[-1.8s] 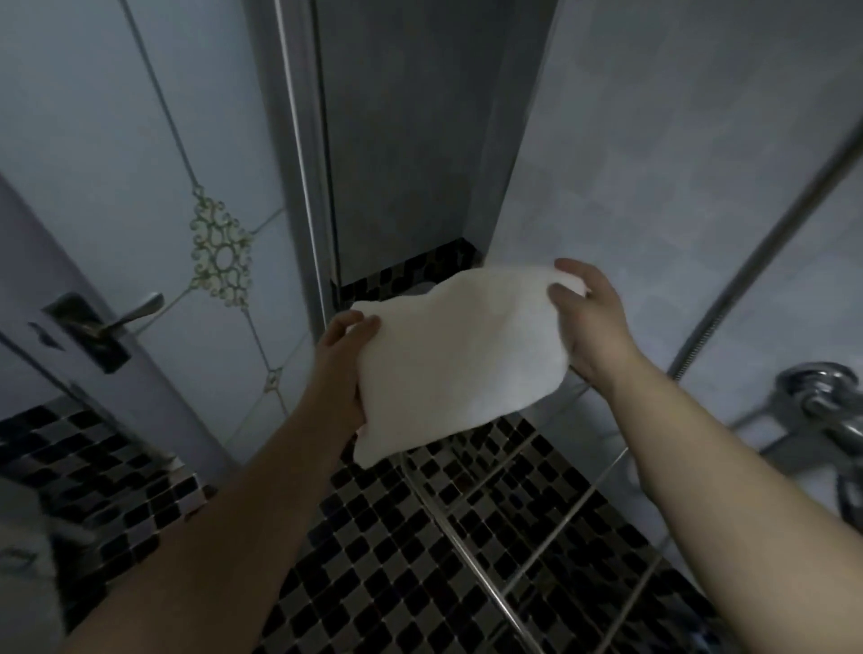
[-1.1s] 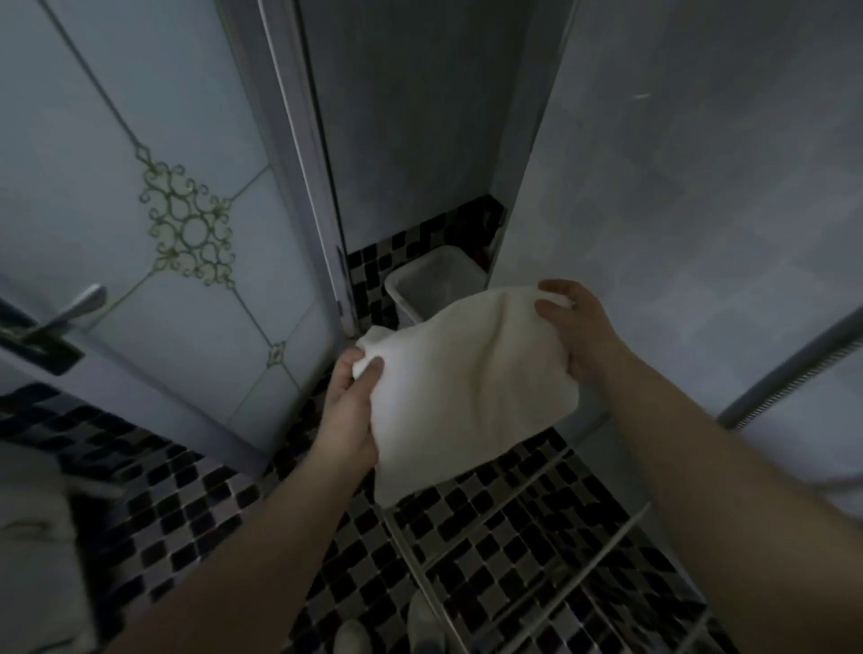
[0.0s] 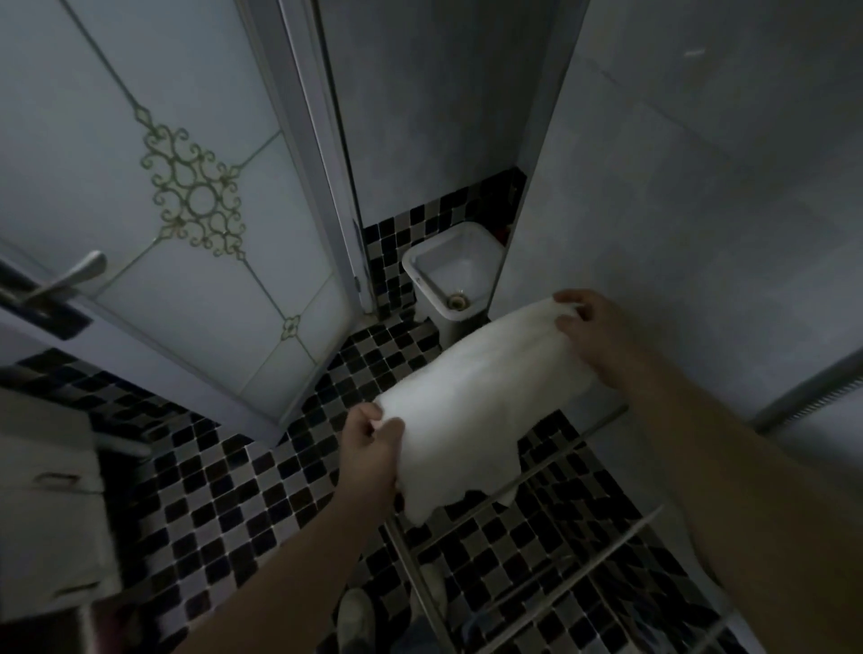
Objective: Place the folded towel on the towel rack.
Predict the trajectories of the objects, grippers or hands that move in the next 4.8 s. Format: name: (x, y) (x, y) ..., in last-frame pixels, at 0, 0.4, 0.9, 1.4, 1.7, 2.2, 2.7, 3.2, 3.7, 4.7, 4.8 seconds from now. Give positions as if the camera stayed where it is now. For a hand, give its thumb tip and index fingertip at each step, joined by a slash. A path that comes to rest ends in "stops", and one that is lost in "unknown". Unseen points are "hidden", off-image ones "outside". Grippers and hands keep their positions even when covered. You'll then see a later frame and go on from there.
folded white towel: (479, 402) (473, 400) (467, 394) (470, 402) (473, 401) (463, 408) (468, 422) (455, 398) (458, 400) stops
left hand: (400, 423)/(386, 423) (389, 452)/(382, 403) (449, 441)/(413, 366) (442, 431)/(420, 388) (458, 433)/(427, 376) (431, 435)/(411, 391) (390, 397)/(392, 416) (351, 379)/(348, 357) (350, 389)/(346, 369) (398, 424)/(354, 364) (370, 426)/(327, 355)
right hand: (557, 316)/(551, 296) (546, 349)/(536, 325) (519, 381)/(494, 333) (515, 384)/(504, 349) (516, 393)/(501, 344) (499, 392)/(488, 360) (496, 314)/(522, 316) (519, 306)/(519, 312) (526, 310)/(525, 316) (523, 361)/(504, 319) (513, 347)/(506, 297)

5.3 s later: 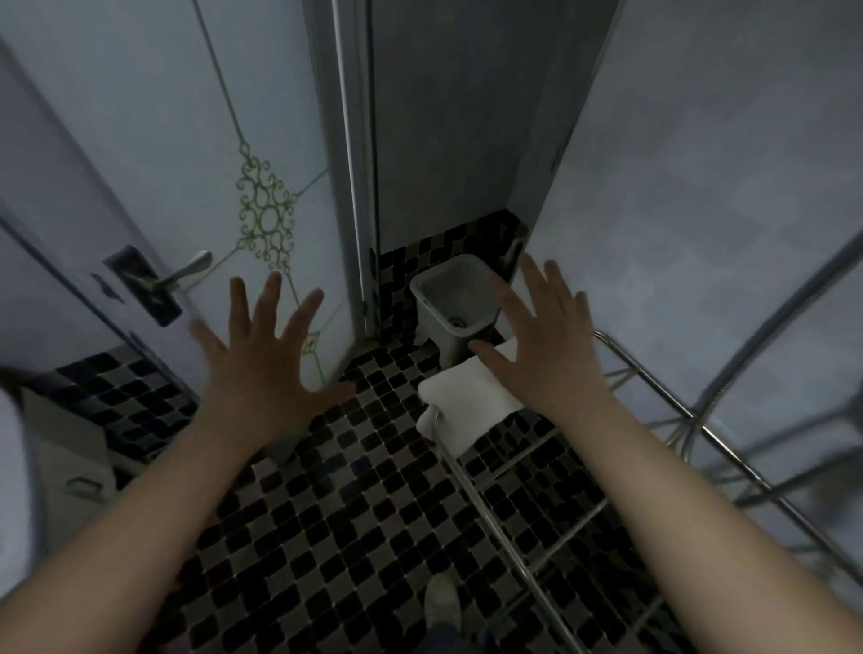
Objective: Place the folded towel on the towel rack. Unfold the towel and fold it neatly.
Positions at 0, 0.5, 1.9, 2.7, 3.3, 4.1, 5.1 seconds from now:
left hand: (356, 380)/(310, 285) (285, 398)/(229, 289) outside outside outside outside outside
right hand: (475, 339)/(497, 270) (377, 379)/(397, 295) outside outside outside outside outside

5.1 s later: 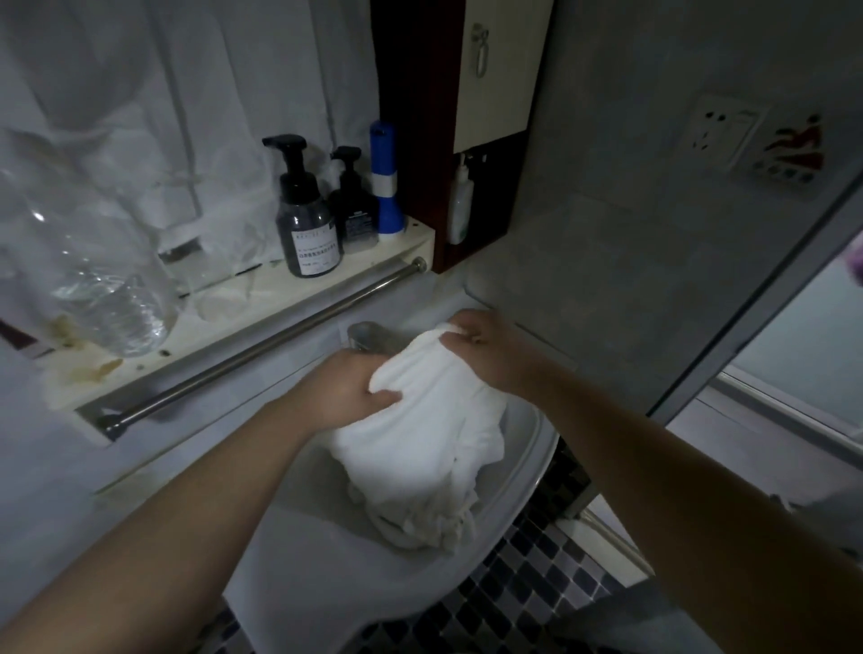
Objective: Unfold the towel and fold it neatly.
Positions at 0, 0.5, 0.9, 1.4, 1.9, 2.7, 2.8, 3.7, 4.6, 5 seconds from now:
large white towel: (418, 429) (427, 411) (423, 425) (436, 384) (416, 435) (430, 420) (431, 423) (434, 409) (480, 272) (478, 326)
left hand: (399, 391)/(394, 381) (355, 370)/(349, 378) (418, 369)/(414, 355) (362, 356)/(343, 367) (328, 339)/(349, 319) (420, 351)/(424, 321) (425, 354)/(425, 323) (464, 303)/(452, 325) (414, 145)/(415, 186) (417, 262)/(439, 253)
right hand: (444, 335)/(462, 350) (521, 329)/(512, 317) (442, 341)/(443, 328) (532, 265)/(509, 245) (508, 385)/(508, 379) (453, 335)/(452, 316) (449, 344)/(447, 324) (472, 303)/(460, 297) outside (555, 49)/(537, 24)

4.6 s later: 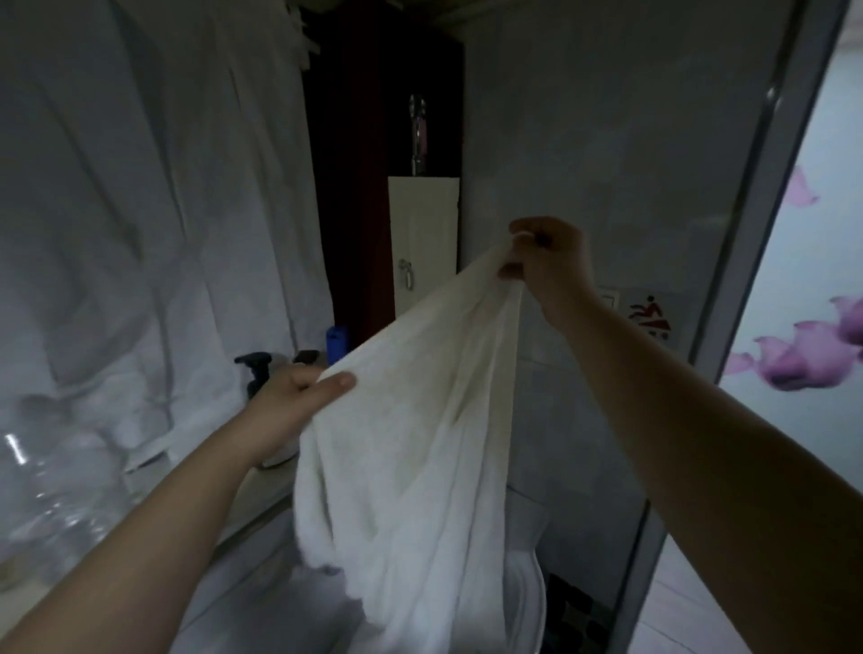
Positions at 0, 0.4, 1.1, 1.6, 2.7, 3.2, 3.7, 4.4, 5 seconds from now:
large white towel: (418, 458) (424, 507) (406, 525) (383, 535) (409, 547) (412, 552) (406, 554) (381, 598) (389, 548)
left hand: (353, 371)/(358, 395) (368, 449)/(386, 440) (364, 408)/(391, 395) (367, 426)/(356, 442) (320, 523)/(322, 541) (323, 550)/(327, 565) (302, 547)/(305, 532) (376, 457)/(380, 466) (271, 525)/(290, 499)
right hand: (523, 240)/(509, 233) (448, 294)/(431, 286) (440, 300)/(415, 290) (404, 296)/(376, 291) (516, 375)/(503, 363) (500, 370)/(484, 354) (494, 365)/(478, 351) (376, 490)/(363, 478) (442, 417)/(432, 418)

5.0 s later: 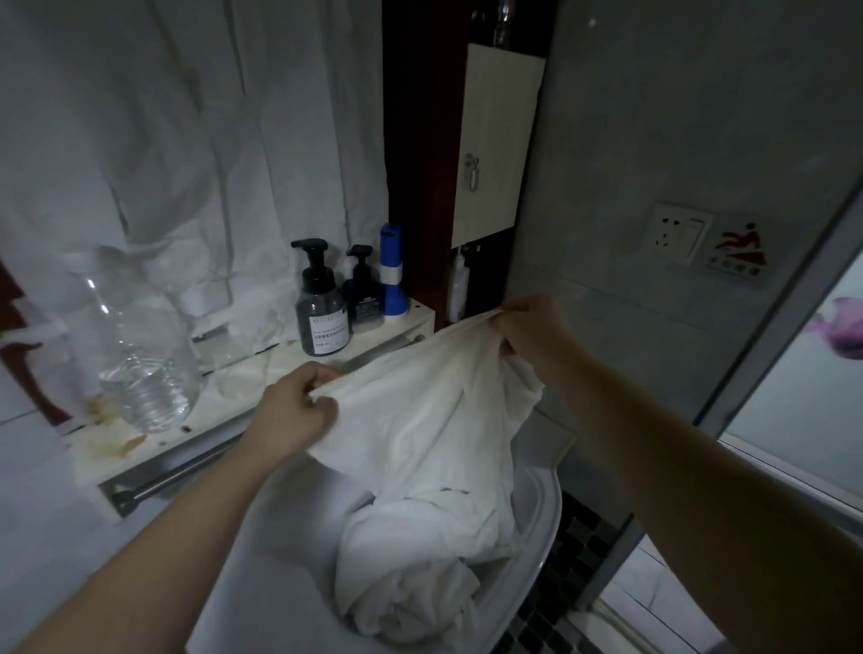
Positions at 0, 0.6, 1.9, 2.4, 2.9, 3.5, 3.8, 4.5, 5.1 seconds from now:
large white towel: (434, 438) (434, 447) (424, 478) (446, 466) (466, 426) (462, 453) (467, 456) (455, 439) (445, 391)
left hand: (324, 402)/(343, 382) (317, 352)/(335, 348) (400, 374)/(414, 363) (355, 421)/(364, 417) (319, 328)/(350, 312) (452, 394)/(446, 374) (454, 414)/(444, 379) (379, 412)/(389, 403) (336, 325)/(333, 314)
right hand: (499, 324)/(489, 324) (509, 333)/(510, 329) (438, 358)/(426, 350) (536, 334)/(515, 325) (560, 306)/(558, 298) (523, 273)/(516, 262) (521, 259)/(516, 245) (518, 270)/(512, 262) (532, 229)/(543, 218)

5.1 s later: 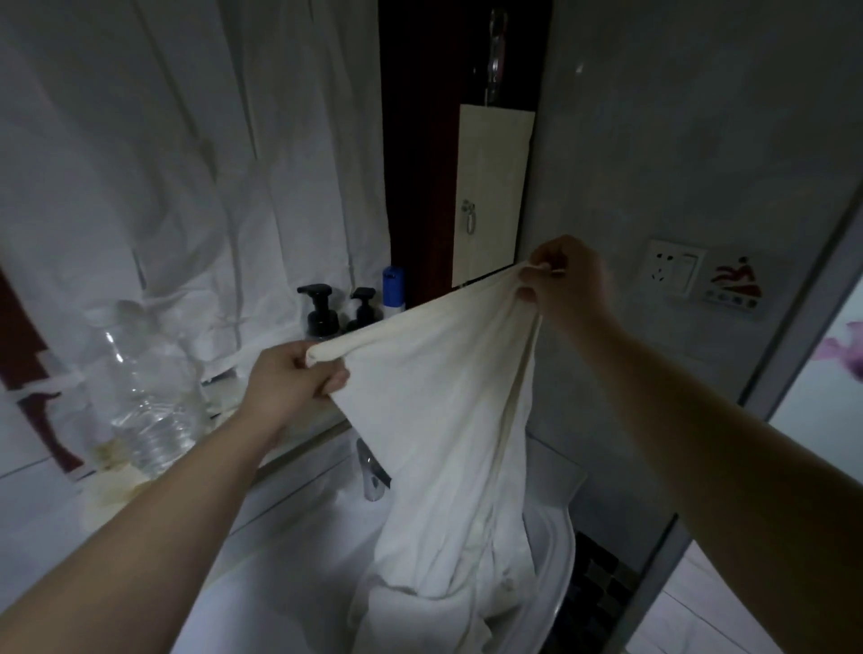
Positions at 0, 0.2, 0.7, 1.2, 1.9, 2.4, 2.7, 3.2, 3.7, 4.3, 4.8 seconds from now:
large white towel: (445, 432) (442, 401) (438, 308) (433, 296) (448, 340) (358, 350) (284, 378) (164, 374) (230, 513) outside outside
left hand: (339, 367)/(335, 357) (325, 288)/(331, 291) (292, 51)/(297, 44) (299, 41)/(305, 35) (283, 95)/(295, 115) outside/(51, 0) outside outside outside outside outside
right hand: (524, 272)/(533, 262) (540, 233)/(549, 216) (565, 91)/(562, 71) (573, 63)/(583, 40) (559, 109)/(564, 98) (481, 52)/(489, 31) (363, 83)/(362, 63) (296, 89)/(294, 65) (330, 254)/(313, 243) (424, 434)/(400, 451) (438, 541)/(418, 567)

